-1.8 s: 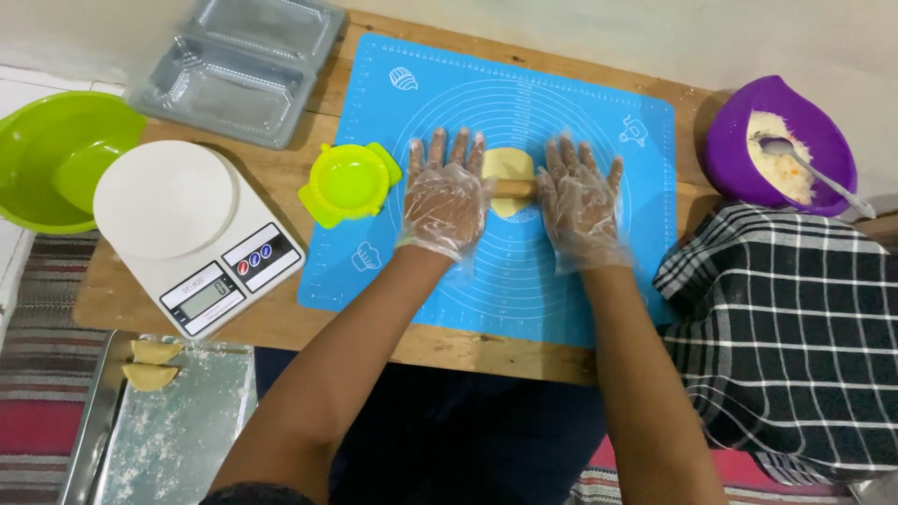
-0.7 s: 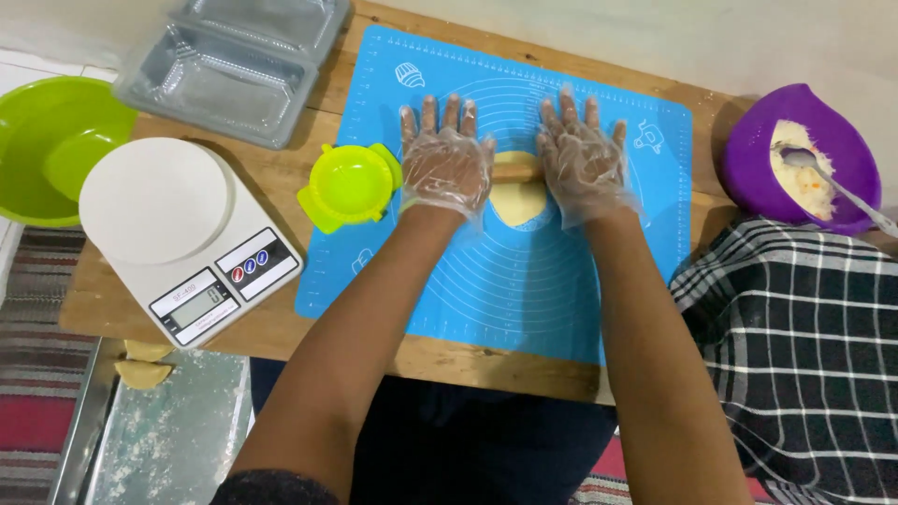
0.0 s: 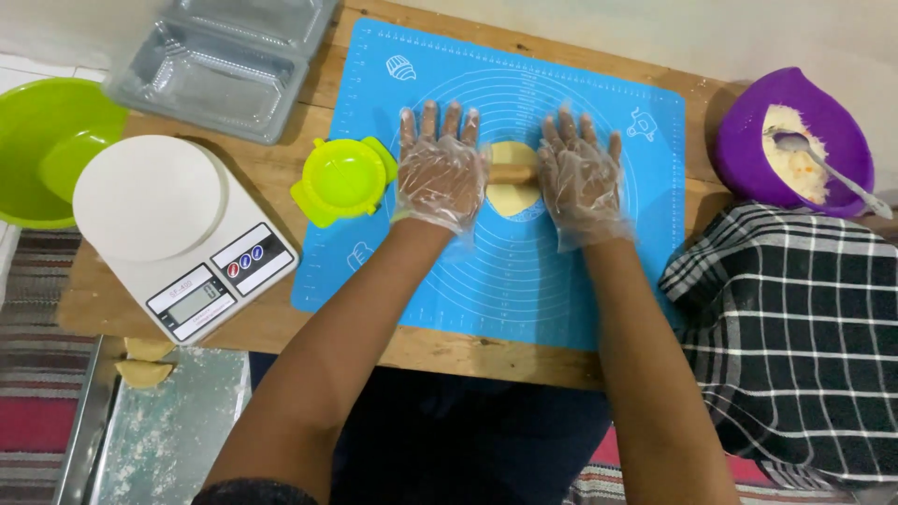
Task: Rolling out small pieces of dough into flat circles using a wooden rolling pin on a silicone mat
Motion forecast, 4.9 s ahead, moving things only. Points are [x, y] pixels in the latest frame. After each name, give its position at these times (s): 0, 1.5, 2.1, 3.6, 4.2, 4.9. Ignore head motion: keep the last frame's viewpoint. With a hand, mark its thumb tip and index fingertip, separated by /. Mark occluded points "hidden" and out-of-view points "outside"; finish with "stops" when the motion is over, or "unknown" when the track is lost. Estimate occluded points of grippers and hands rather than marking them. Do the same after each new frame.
wooden rolling pin: [515, 174] [513, 174] [504, 147] [526, 214] [519, 189] [505, 143]
left hand: [485, 151]/[471, 112] [478, 149]/[455, 113] [462, 92]/[438, 55] [488, 262]/[484, 210] [490, 207]/[470, 155] [464, 87]/[445, 46]
right hand: [540, 151]/[545, 116] [533, 147]/[539, 110] [520, 97]/[531, 61] [546, 233]/[549, 189] [532, 176]/[533, 143] [519, 94]/[530, 62]

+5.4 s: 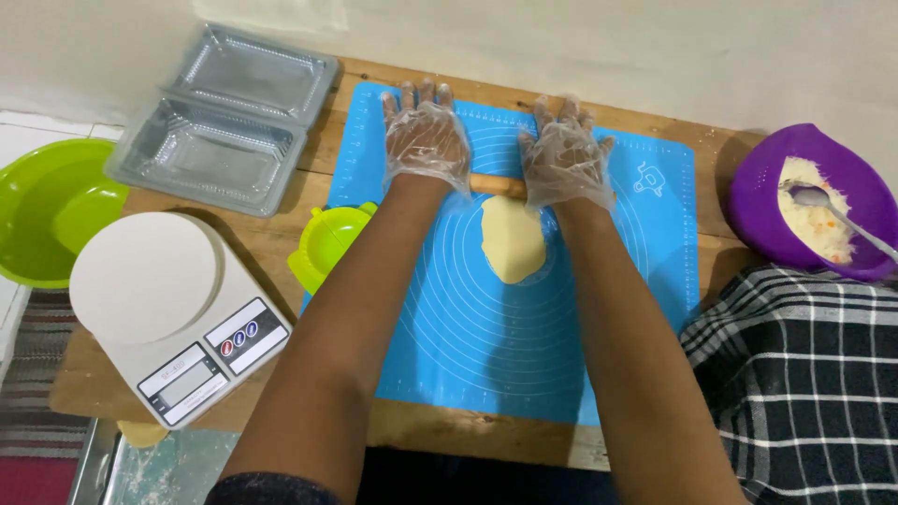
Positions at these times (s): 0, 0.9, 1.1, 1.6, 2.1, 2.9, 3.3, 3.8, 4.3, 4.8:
wooden rolling pin: [511, 187] [517, 248] [522, 264] [532, 284] [559, 289] [689, 247] [716, 279] [637, 284] [638, 225] [615, 224]
flat piece of pale yellow dough: [514, 238] [514, 238] [514, 238] [514, 238] [514, 238] [511, 241] [528, 252] [587, 273] [544, 259] [515, 254]
left hand: [454, 130]/[441, 83] [480, 260]/[465, 206] [481, 297]/[467, 238] [479, 329]/[471, 275] [431, 138]/[442, 130] [496, 193]/[498, 194] [513, 222]/[520, 218] [578, 253]/[586, 244] [510, 240]/[508, 231] [463, 234]/[447, 210]
right hand: [525, 133]/[542, 98] [521, 248]/[537, 207] [529, 283]/[540, 237] [553, 299]/[545, 269] [609, 306]/[599, 283] [654, 306]/[677, 287] [628, 288]/[627, 279] [577, 288]/[583, 278] [578, 258]/[588, 248] [581, 249]/[592, 248]

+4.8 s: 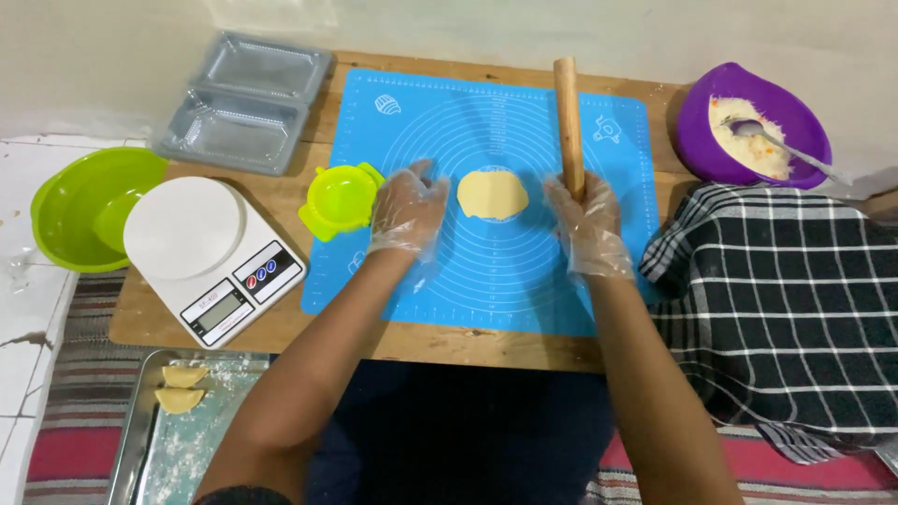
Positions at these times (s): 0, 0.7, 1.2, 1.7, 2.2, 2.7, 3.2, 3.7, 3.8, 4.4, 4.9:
wooden rolling pin: [572, 157] [506, 209] [502, 193] [498, 174] [498, 182] [500, 206] [499, 220] [498, 191] [496, 186] [495, 182] [494, 203]
left hand: [445, 180]/[431, 165] [468, 207]/[461, 192] [464, 160]/[454, 131] [463, 121]/[448, 90] [471, 148]/[465, 112] [472, 206]/[470, 170] [462, 227]/[464, 188] [460, 154]/[447, 130] [460, 147]/[446, 120] [463, 139]/[456, 106] [461, 190]/[455, 154]
right hand: [546, 182]/[557, 183] [529, 204]/[531, 193] [522, 158]/[530, 131] [515, 120]/[535, 94] [520, 145]/[536, 112] [523, 196]/[538, 166] [521, 226]/[534, 190] [518, 165]/[528, 140] [513, 155]/[526, 129] [518, 148]/[532, 113] [516, 197]/[526, 165]

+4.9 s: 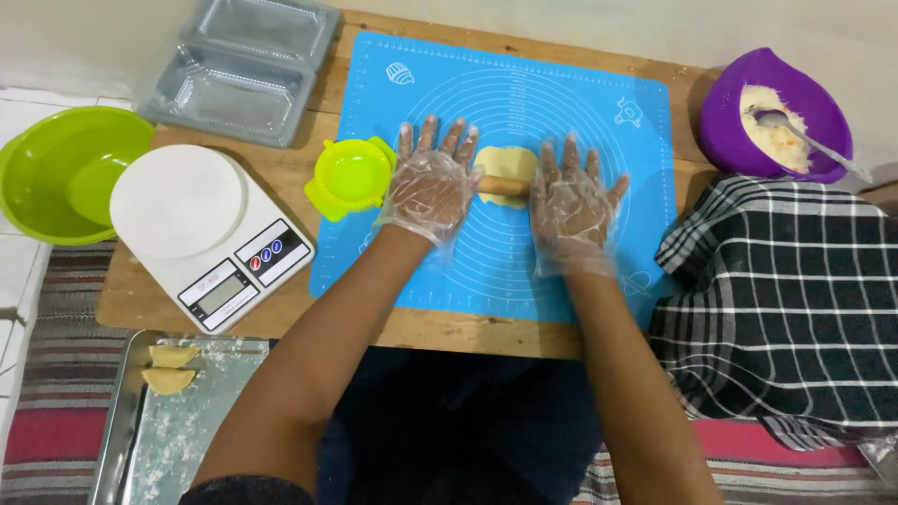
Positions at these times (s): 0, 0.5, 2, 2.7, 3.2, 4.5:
wooden rolling pin: [511, 187] [515, 201] [514, 151] [517, 182] [526, 206] [522, 148]
left hand: [478, 172]/[472, 133] [476, 206]/[468, 159] [471, 75]/[451, 48] [488, 164]/[488, 125] [479, 211]/[487, 168] [481, 77]/[462, 44]
right hand: [534, 181]/[545, 148] [531, 206]/[542, 174] [524, 99]/[542, 70] [528, 165]/[544, 130] [531, 216]/[544, 177] [534, 96]/[555, 69]

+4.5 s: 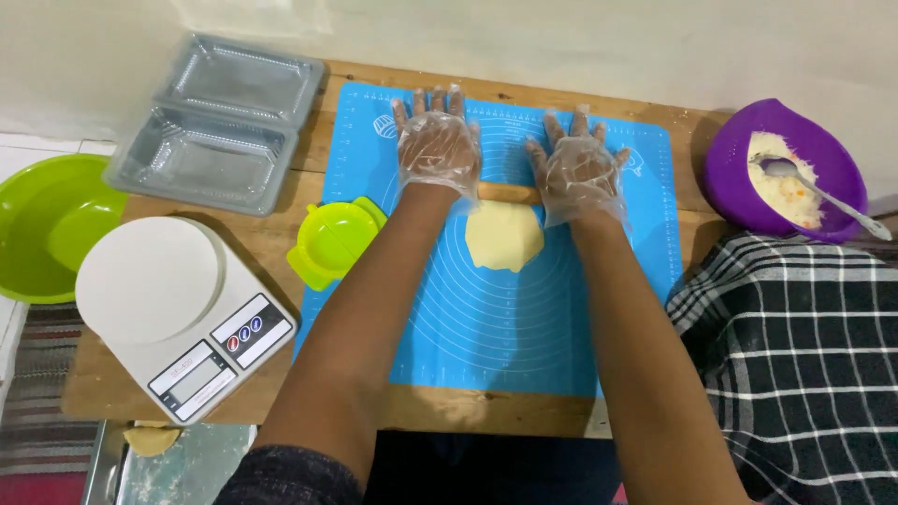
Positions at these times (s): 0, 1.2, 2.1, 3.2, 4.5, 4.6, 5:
wooden rolling pin: [518, 194] [514, 249] [497, 190] [502, 246] [496, 220] [497, 230] [501, 255]
left hand: [474, 121]/[453, 86] [482, 282]/[464, 227] [454, 160]/[434, 101] [469, 272]/[438, 219] [466, 212]/[454, 170] [460, 233]/[458, 185] [458, 281]/[456, 231]
right hand: [529, 143]/[551, 113] [527, 245]/[532, 204] [496, 145]/[516, 109] [507, 266]/[511, 224] [497, 218]/[510, 175] [499, 238]/[515, 192] [509, 289]/[518, 244]

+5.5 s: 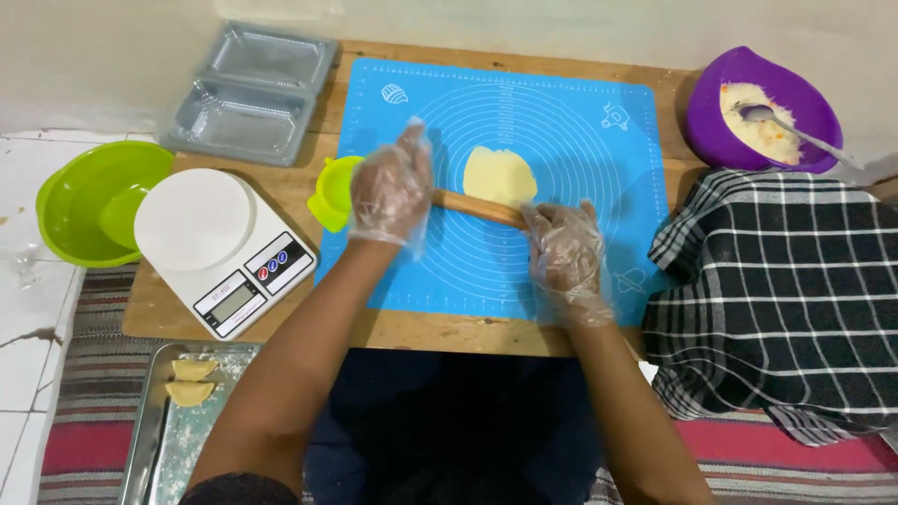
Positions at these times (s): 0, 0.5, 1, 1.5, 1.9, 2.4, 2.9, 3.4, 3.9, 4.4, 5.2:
wooden rolling pin: [502, 213] [613, 144] [630, 179] [595, 178] [532, 131] [534, 76] [513, 161] [552, 153] [531, 215] [550, 191] [524, 216]
flat piece of pale yellow dough: [500, 178] [501, 184] [497, 183] [508, 176] [511, 168] [517, 113] [494, 180] [497, 192] stops
left hand: [424, 151]/[419, 141] [461, 169]/[438, 177] [475, 161]/[467, 170] [492, 153]/[489, 158] [503, 145]/[501, 151] [504, 90]/[506, 89] [488, 189]/[480, 192] [490, 237]/[472, 233] [476, 225]/[475, 197] [472, 223]/[457, 168] [476, 222]/[470, 211]
right hand: [526, 234]/[522, 210] [597, 206]/[608, 182] [608, 204]/[597, 209] [537, 209]/[564, 209] [507, 183]/[534, 174] [528, 114]/[523, 123] [528, 198]/[529, 182] [539, 199]/[549, 186] [541, 223]/[530, 201] [563, 208]/[560, 188] [536, 216]/[529, 199]

